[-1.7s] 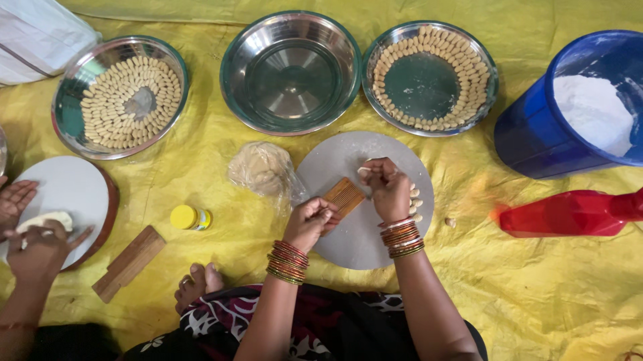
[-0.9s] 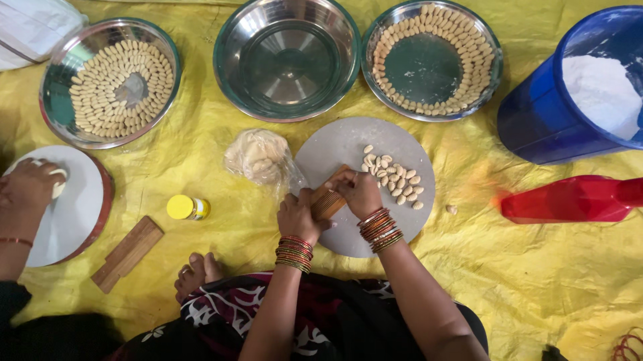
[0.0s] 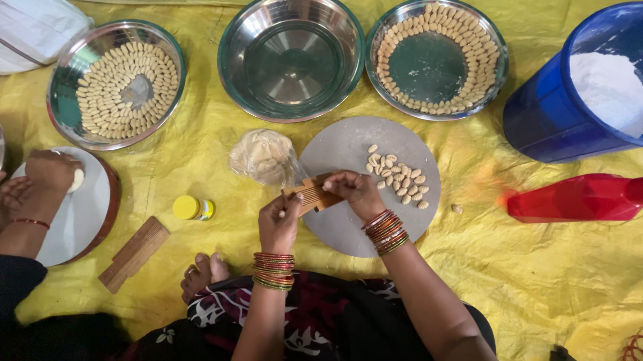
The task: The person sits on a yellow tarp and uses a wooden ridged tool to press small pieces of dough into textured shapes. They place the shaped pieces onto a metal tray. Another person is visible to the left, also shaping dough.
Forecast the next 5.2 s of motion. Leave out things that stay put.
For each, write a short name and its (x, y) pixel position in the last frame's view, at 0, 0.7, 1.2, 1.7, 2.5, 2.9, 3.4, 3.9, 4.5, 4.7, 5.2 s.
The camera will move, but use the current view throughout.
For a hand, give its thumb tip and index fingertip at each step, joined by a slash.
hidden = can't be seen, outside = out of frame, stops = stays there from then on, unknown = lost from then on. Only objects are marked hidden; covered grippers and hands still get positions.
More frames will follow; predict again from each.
small dough piece: hidden (321, 191) (326, 190) (327, 188) (334, 188) (358, 152) stops
left hand: (299, 195)/(296, 213) (290, 198)/(288, 216) (286, 199)/(285, 216) (285, 196)/(282, 212) (276, 201)/(268, 219) (280, 213)/(275, 212) (301, 209)/(295, 185) (284, 200)/(265, 190) (284, 195)/(280, 209) (294, 194)/(289, 211) (293, 196)/(286, 212)
right hand: (329, 186)/(328, 183) (324, 190)/(323, 187) (331, 190)/(332, 187) (337, 184)/(334, 184) (331, 192)/(335, 185) (354, 172)/(352, 161) (313, 214)/(304, 204) (346, 170)/(341, 168) (345, 179)/(341, 172) (324, 192)/(322, 186) (322, 194)/(323, 189)

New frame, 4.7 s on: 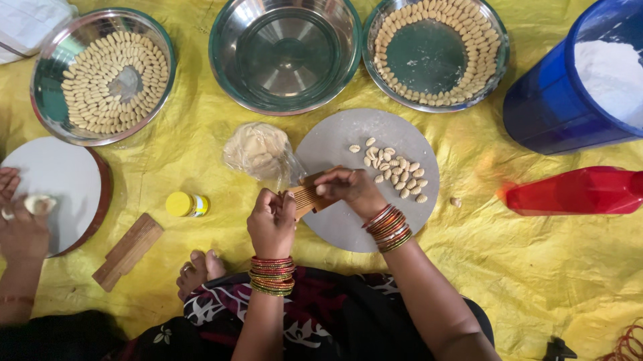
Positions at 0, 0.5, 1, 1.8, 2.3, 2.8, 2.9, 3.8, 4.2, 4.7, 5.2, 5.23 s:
ridged wooden board: (311, 196) (312, 196) (313, 194) (312, 191) (314, 191) (317, 192) (317, 193) (319, 195) (322, 197) (328, 216) stops
small dough piece: (320, 190) (318, 192) (325, 187) (330, 183) (338, 183) (359, 174) (364, 172) hidden hidden hidden hidden hidden
left hand: (291, 192)/(285, 210) (289, 195)/(282, 211) (287, 195)/(279, 208) (282, 192)/(274, 205) (285, 192)/(276, 204) (280, 194)/(273, 207) (278, 197)/(273, 211) (335, 217)/(323, 192) (346, 226)/(325, 194) (341, 241)/(319, 207) (260, 283)/(204, 255) (255, 281)/(201, 259)
right hand: (321, 190)/(319, 184) (319, 191)/(321, 186) (334, 186)/(332, 181) (344, 180)/(339, 179) (340, 185)/(341, 176) (355, 177)/(356, 173) (369, 166)/(367, 163) (445, 141)/(445, 137) (430, 143)/(430, 139) (515, 322)/(511, 324) outside outside

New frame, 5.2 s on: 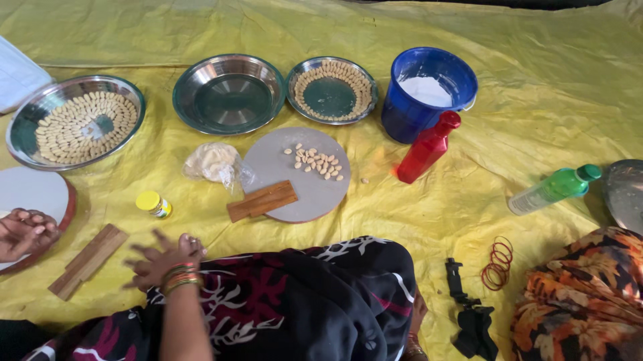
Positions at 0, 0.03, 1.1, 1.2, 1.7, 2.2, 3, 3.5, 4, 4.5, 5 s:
steel tray with ring of shaped dough: (332, 91) (332, 91) (332, 91) (332, 91) (332, 91) (332, 91) (332, 91) (322, 65) (302, 72) (252, 121) (229, 124)
left hand: (206, 253)/(158, 234) (202, 251)/(156, 238) (311, 211)/(306, 214) (327, 226)/(322, 228) (323, 253)/(317, 251) (318, 244)/(314, 237) (252, 155)/(253, 153) (258, 153)/(260, 152) (245, 138)/(250, 136) (211, 143)/(220, 138) (218, 153)/(220, 156)
right hand: (392, 291)/(390, 289) (391, 291)/(389, 289) (399, 296)/(396, 294) (405, 296)/(402, 294) (422, 282)/(419, 280) (392, 235)/(389, 235) (338, 114)/(337, 116) (339, 84)/(339, 85) (330, 104)/(327, 103) (313, 128)/(307, 130) (338, 158)/(338, 153)

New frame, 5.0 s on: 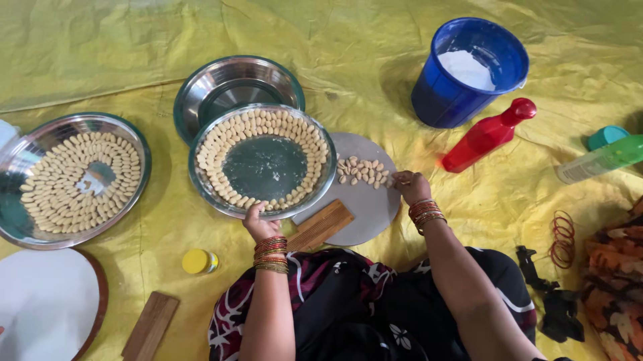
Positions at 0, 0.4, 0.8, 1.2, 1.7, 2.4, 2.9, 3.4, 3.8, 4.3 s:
steel tray with ring of shaped dough: (263, 161) (262, 149) (275, 145) (287, 161) (311, 201) (260, 198) (253, 197) (235, 195) (229, 186) (229, 183)
left hand: (261, 202)/(262, 204) (272, 198)/(271, 199) (287, 203)/(283, 206) (302, 204)/(296, 196) (230, 200)/(252, 185) (200, 203)/(205, 201) (202, 200)/(210, 201) (205, 195)/(213, 191) stops
right hand: (396, 181)/(394, 175) (390, 189)/(392, 184) (393, 185)/(391, 183) (374, 172)/(369, 183) (389, 187)/(389, 185) (391, 178)/(385, 173) (385, 183)/(377, 179) (330, 161)/(325, 158) (324, 157)/(320, 154) (322, 156)/(319, 153)

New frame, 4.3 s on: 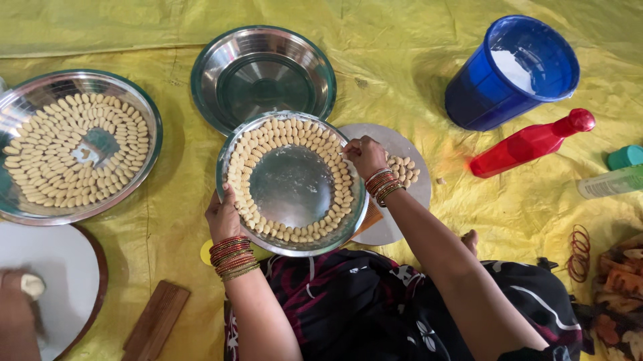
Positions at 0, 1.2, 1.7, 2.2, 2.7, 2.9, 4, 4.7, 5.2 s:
right hand: (347, 154)/(345, 150) (389, 153)/(388, 148) (354, 161)/(354, 157) (354, 157)/(354, 155) (351, 160)/(354, 159) (355, 150)/(353, 150) (345, 153)/(346, 150) (347, 148)/(347, 145) (343, 154)/(343, 150)

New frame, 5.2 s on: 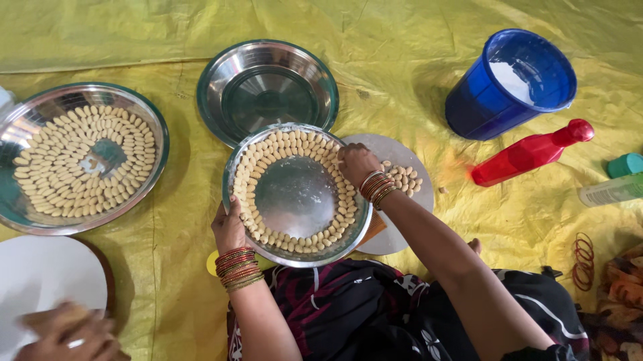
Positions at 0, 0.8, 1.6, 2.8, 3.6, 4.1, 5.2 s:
right hand: (342, 163)/(342, 159) (346, 157)/(347, 157) (352, 160)/(352, 159) (357, 165)/(354, 166) (377, 161)/(374, 153) (369, 153)/(368, 148) (358, 172)/(353, 171)

